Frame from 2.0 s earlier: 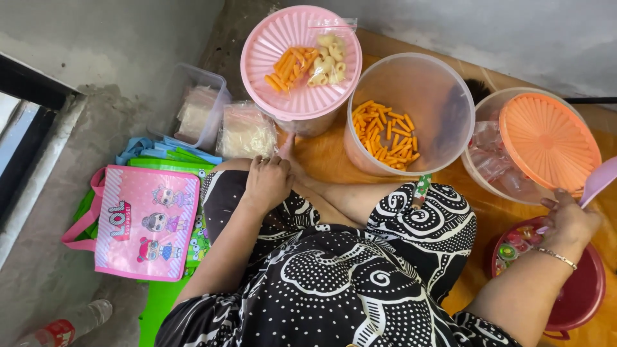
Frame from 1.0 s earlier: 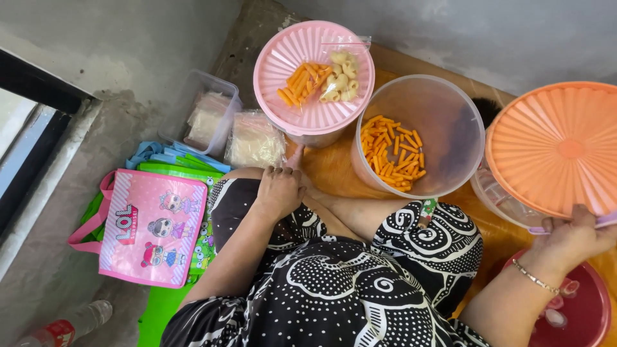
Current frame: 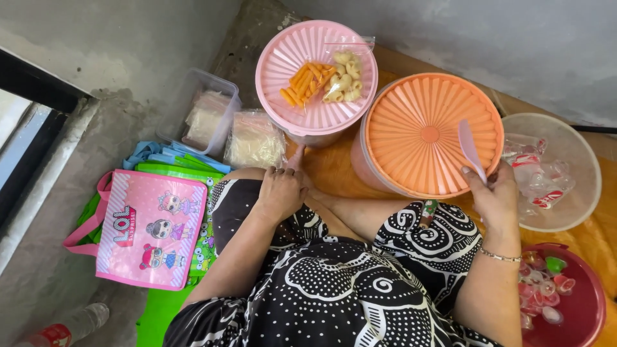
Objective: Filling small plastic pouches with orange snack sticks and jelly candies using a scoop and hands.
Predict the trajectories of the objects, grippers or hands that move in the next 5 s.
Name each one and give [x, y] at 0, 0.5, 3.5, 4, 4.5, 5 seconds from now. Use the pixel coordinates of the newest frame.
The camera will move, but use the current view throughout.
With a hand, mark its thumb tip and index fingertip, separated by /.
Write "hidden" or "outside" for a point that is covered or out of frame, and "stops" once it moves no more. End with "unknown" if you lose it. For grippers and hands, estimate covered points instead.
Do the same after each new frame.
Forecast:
pale pink plastic scoop: [474, 159] [501, 161] [438, 136] stops
left hand: [305, 189]/[297, 180] [305, 189]/[296, 178] [304, 188]/[298, 177] [195, 128]/[194, 120] [197, 126]/[195, 121] [196, 125]/[188, 115]
right hand: [467, 169]/[483, 157] [470, 166]/[484, 164] [485, 256]/[463, 259] [342, 241]/[337, 234] [346, 223]/[340, 217] [348, 219]/[342, 215]

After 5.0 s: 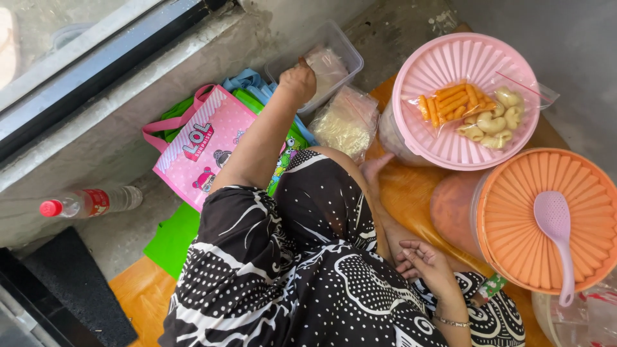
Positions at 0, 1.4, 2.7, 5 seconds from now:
pale pink plastic scoop: [559, 235] [559, 235] [559, 235] outside
small clear zip pouch: hidden [457, 228] [424, 331] [425, 310]
left hand: [305, 80]/[302, 65] [434, 213]/[416, 212] [437, 344]/[421, 314] [438, 320]/[427, 307]
right hand: [405, 254]/[400, 246] [420, 286]/[471, 246] [457, 346]/outside outside

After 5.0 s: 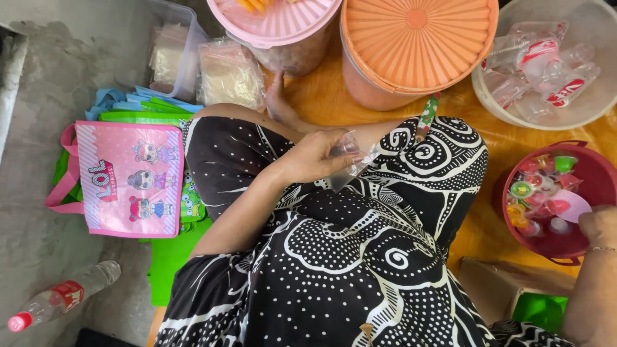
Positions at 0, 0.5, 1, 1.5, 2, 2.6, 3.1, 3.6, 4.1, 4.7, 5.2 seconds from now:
pale pink plastic scoop: [575, 208] [553, 204] [527, 200] [543, 207] [550, 203] [485, 150] [441, 133] [418, 133] [407, 138] [408, 151] [404, 159]
small clear zip pouch: [349, 160] [347, 161] [350, 162] [357, 162] [375, 164] [394, 174] [377, 174] [372, 176] [374, 171] [371, 169] [375, 153]
red jelly cup: hidden hidden hidden [525, 196] [532, 193] [454, 150] [412, 145] [391, 146] [382, 143] [371, 141] [370, 157]
left hand: [361, 158]/[352, 157] [360, 161]/[352, 157] [360, 165]/[353, 159] [366, 166]/[364, 159] [381, 174]/[385, 157] [402, 187]/[397, 171] [392, 180]/[395, 160] [388, 164]/[401, 137] [388, 149]/[398, 132] [381, 148]/[390, 134] [377, 132]/[397, 115]
right hand: [587, 221]/[586, 219] [551, 207]/[537, 206] [537, 202]/[529, 193] [550, 210]/[545, 202] [558, 205]/[552, 196] [502, 152]/[480, 135] [459, 130]/[446, 122] [442, 136]/[442, 135] [427, 143]/[428, 149] [392, 164]/[394, 132] [393, 159]/[396, 152]

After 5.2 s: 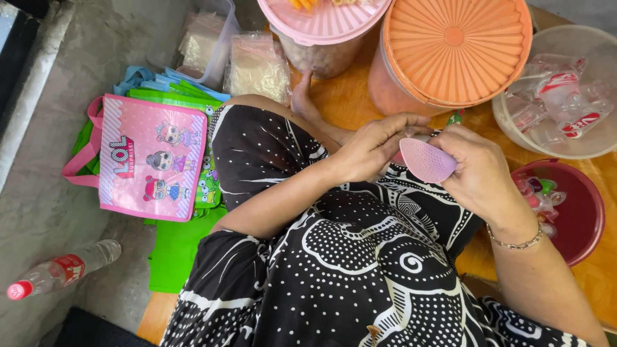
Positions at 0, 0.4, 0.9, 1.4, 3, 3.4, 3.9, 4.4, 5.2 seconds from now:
pale pink plastic scoop: [432, 162] [490, 162] [503, 165] [507, 167] [569, 234] [529, 231] [542, 240] [550, 221] [543, 221]
small clear zip pouch: [403, 154] [424, 147] [437, 145] [448, 139] [409, 144] [408, 148] [406, 147] [402, 147] [397, 144]
red jelly cup: [398, 157] [399, 156] [410, 154] [419, 144] [404, 156] [395, 159] [391, 157] [387, 158] [382, 156]
left hand: [409, 134]/[429, 120] [397, 177]/[417, 160] [411, 175]/[420, 161] [415, 155]/[431, 140] [411, 134]/[406, 135] [408, 136]/[411, 137] [406, 133]/[417, 132] [404, 135]/[414, 132] [400, 134]/[410, 132]
right hand: [419, 162]/[424, 155] [451, 157]/[463, 144] [469, 161]/[480, 150] [476, 161]/[488, 152] [579, 242]/[578, 231] [537, 239]/[533, 228] [543, 238]/[541, 229] [554, 223]/[554, 215] [549, 225]/[550, 217]

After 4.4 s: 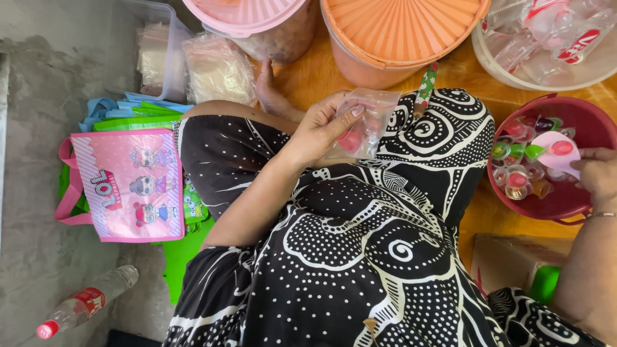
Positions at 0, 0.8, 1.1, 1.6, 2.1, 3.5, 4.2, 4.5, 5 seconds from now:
pale pink plastic scoop: [567, 160] [558, 162] [549, 168] [537, 162] [529, 170] [532, 171] [525, 175] [525, 177] [535, 172]
small clear zip pouch: [362, 124] [357, 121] [361, 123] [356, 121] [353, 120] [349, 119] [341, 108] [340, 108] [344, 111]
red jelly cup: [349, 140] [344, 138] [347, 139] [342, 138] [339, 137] [334, 136] [334, 131] stops
left hand: [361, 111]/[372, 105] [357, 111]/[368, 105] [361, 112]/[370, 110] [355, 110]/[364, 107] [353, 110]/[360, 109] [350, 108]/[357, 102] [327, 89]/[338, 90] [329, 91]/[340, 87] [340, 96]/[347, 95]
right hand: [572, 161]/[571, 152] [566, 165]/[566, 156] [568, 175]/[561, 160] [549, 171]/[548, 158] [542, 176]/[539, 165] [535, 172]/[538, 159] [532, 178]/[531, 169] [531, 179]/[534, 167] [539, 174]/[541, 162]

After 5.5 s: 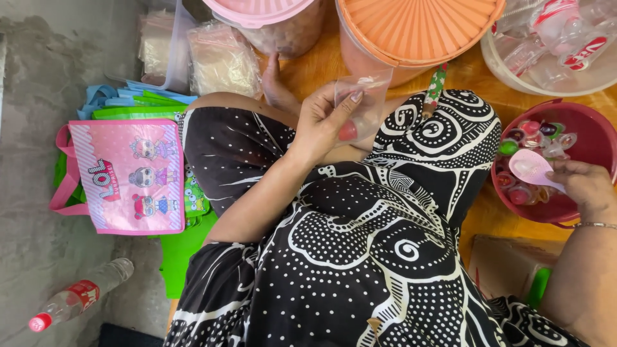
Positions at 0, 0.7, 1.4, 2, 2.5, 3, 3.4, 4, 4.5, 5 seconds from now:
pale pink plastic scoop: [542, 173] [543, 158] [525, 161] [527, 180] [525, 163] [527, 174] [546, 170] [569, 144] [478, 97] [421, 116]
small clear zip pouch: [360, 110] [359, 111] [359, 113] [356, 113] [357, 113] [356, 114] [362, 121] [379, 153] [363, 170] [351, 175]
red jelly cup: [346, 130] [345, 130] [344, 132] [341, 132] [343, 132] [343, 132] [344, 139] [348, 170] [332, 186] [327, 188]
white jelly cup: hidden hidden hidden hidden hidden [506, 167] [538, 157] [561, 132] [470, 87] [411, 111]
left hand: [359, 95]/[369, 89] [358, 96]/[368, 96] [358, 97]/[367, 99] [356, 97]/[363, 99] [357, 96]/[365, 102] [357, 96]/[364, 102] [369, 114]/[356, 113] [390, 162]/[383, 141] [375, 170]/[381, 155] [364, 169]/[376, 159]
right hand: [545, 174]/[552, 164] [557, 158]/[556, 148] [535, 165]/[536, 154] [534, 182]/[536, 173] [534, 165]/[538, 157] [529, 175]/[532, 167] [548, 169]/[555, 161] [574, 141]/[571, 131] [484, 84]/[473, 70] [426, 105]/[414, 94]

